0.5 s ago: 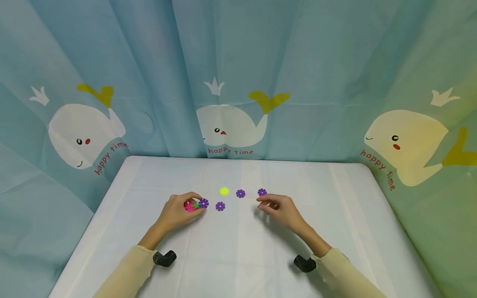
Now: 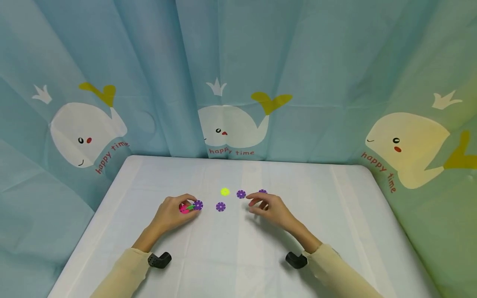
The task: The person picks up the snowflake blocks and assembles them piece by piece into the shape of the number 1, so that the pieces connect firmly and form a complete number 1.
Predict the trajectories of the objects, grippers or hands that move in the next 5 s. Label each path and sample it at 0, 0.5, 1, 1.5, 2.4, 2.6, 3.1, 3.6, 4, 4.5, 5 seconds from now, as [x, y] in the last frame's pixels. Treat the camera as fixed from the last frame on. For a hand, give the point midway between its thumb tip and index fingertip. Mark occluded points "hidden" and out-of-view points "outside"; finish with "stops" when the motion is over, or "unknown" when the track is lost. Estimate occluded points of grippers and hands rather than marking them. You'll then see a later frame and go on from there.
multicolored snowflake block chain: [191, 207] [191, 209] [194, 208] [196, 208] [206, 205] [210, 203] [218, 200] [224, 200] [227, 200] stops
purple snowflake block: [221, 206] [221, 206] [221, 207] [222, 208] [231, 203] [238, 200] [253, 197] [249, 199] [247, 200] stops
left hand: [206, 208] [206, 209] [209, 209] [212, 208] [221, 205] [226, 204] [234, 201] [240, 202] [245, 202] stops
right hand: [257, 205] [234, 206] [229, 209] [230, 210] [240, 203] [247, 201] [263, 198] [259, 200] [257, 201] stops

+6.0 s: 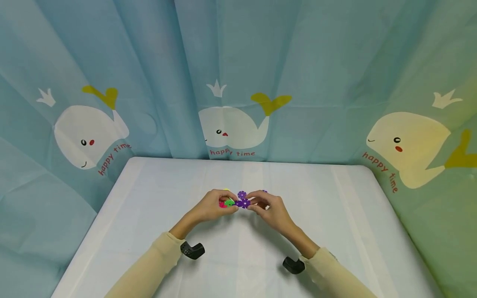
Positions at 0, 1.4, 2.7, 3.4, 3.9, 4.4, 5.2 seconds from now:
multicolored snowflake block chain: [230, 203] [229, 210] [209, 208] [205, 208] [206, 208] [209, 208] [212, 207]
purple snowflake block: [244, 203] [242, 210] [220, 208] [217, 208] [217, 206] [220, 208] [223, 207]
left hand: [247, 206] [250, 212] [230, 210] [225, 210] [227, 209] [229, 210] [233, 209]
right hand: [256, 203] [255, 211] [271, 200] [272, 194] [272, 195] [271, 195] [279, 193]

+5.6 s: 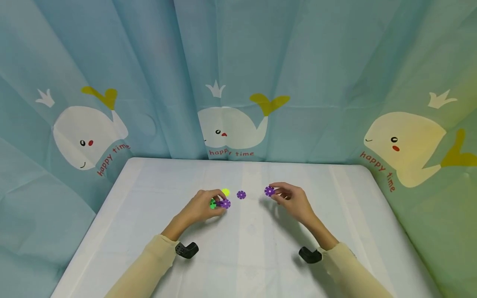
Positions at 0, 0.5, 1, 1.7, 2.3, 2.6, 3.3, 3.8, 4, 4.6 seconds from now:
purple snowflake block: [226, 204] [227, 201] [233, 202] stops
purple snowflake block: [269, 191] [261, 194] [249, 200] [243, 204] [243, 205] [242, 205] [242, 206] [242, 206] [241, 204] [243, 202]
left hand: [235, 206] [235, 203] [241, 204] [243, 205] [245, 206] [244, 206] [245, 208] [245, 207] [245, 207] [247, 204]
right hand: [279, 192] [272, 195] [260, 200] [253, 204] stops

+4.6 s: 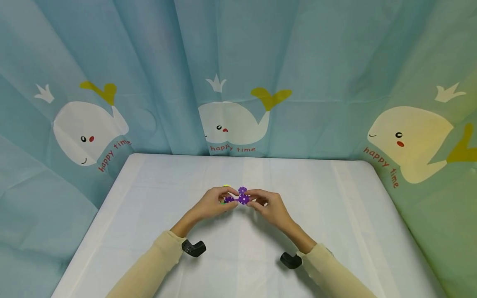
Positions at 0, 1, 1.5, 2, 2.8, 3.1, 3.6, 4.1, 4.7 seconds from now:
multicolored snowflake block chain: [224, 200] [222, 205] [214, 204] [209, 205] [209, 206] [209, 206] [209, 203] [209, 203] [213, 200]
purple snowflake block: [236, 199] [227, 204] [217, 203] [211, 205] [212, 205] [212, 205] [212, 203] [212, 202] [216, 200]
purple snowflake block: [244, 199] [239, 204] [228, 203] [222, 203] [223, 204] [223, 204] [222, 202] [222, 202] [226, 198]
purple snowflake block: [242, 190] [242, 190] [242, 190] [242, 190] [242, 191] [243, 191] [243, 191] [244, 193] [255, 188]
left hand: [248, 200] [248, 206] [237, 205] [231, 205] [232, 206] [232, 206] [231, 204] [231, 204] [235, 201]
right hand: [255, 199] [252, 205] [260, 202] [259, 195] [251, 192] [251, 193] [250, 192] [252, 193] [264, 189]

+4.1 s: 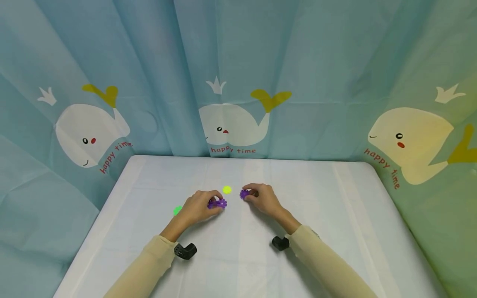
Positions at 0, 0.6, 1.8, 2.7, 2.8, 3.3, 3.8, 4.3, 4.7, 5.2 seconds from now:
multicolored snowflake block chain: [209, 204] [213, 202] [223, 197] [223, 198] [223, 198] [223, 200] [223, 200] [222, 200] [222, 201] [222, 204]
purple snowflake block: [212, 204] [216, 201] [225, 196] [225, 197] [225, 198] [225, 200] [225, 200] [224, 200] [225, 201] hidden
purple snowflake block: [223, 203] [227, 199] [237, 195] [237, 196] [237, 197] [237, 199] [237, 200] [235, 199] [235, 200] [228, 203]
purple snowflake block: [244, 194] [255, 189] [248, 195] [245, 197] [245, 197] [245, 200] [245, 200] [243, 198] [243, 199] [240, 202]
left hand: [231, 205] [235, 202] [245, 197] [246, 199] [246, 200] [247, 202] [248, 203] [246, 202] [248, 199] [247, 204]
right hand: [252, 194] [265, 190] [258, 197] [255, 198] [255, 198] [254, 199] [254, 200] [255, 199] [255, 199] [252, 203]

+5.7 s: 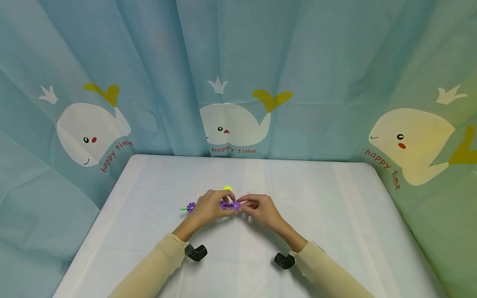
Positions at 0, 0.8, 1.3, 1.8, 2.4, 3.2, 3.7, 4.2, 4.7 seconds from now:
multicolored snowflake block chain: [219, 205] [202, 206] [198, 207] [197, 207] [196, 205] [197, 204] [207, 201] [216, 199] [221, 199]
purple snowflake block: [224, 204] [208, 204] [204, 205] [203, 205] [202, 204] [203, 201] [214, 199] [223, 198] [228, 197]
purple snowflake block: [236, 205] [219, 202] [214, 203] [213, 204] [212, 202] [215, 199] [224, 198] [234, 197] [239, 197]
yellow snowflake block: [227, 189] [227, 189] [227, 189] [226, 191] [226, 192] [233, 192] [247, 195] [252, 197] [247, 197]
left hand: [245, 207] [227, 205] [223, 205] [222, 206] [221, 204] [223, 202] [232, 200] [242, 200] [246, 199]
right hand: [248, 206] [254, 199] [241, 191] [237, 191] [236, 192] [244, 191] [258, 195] [264, 197] [260, 198]

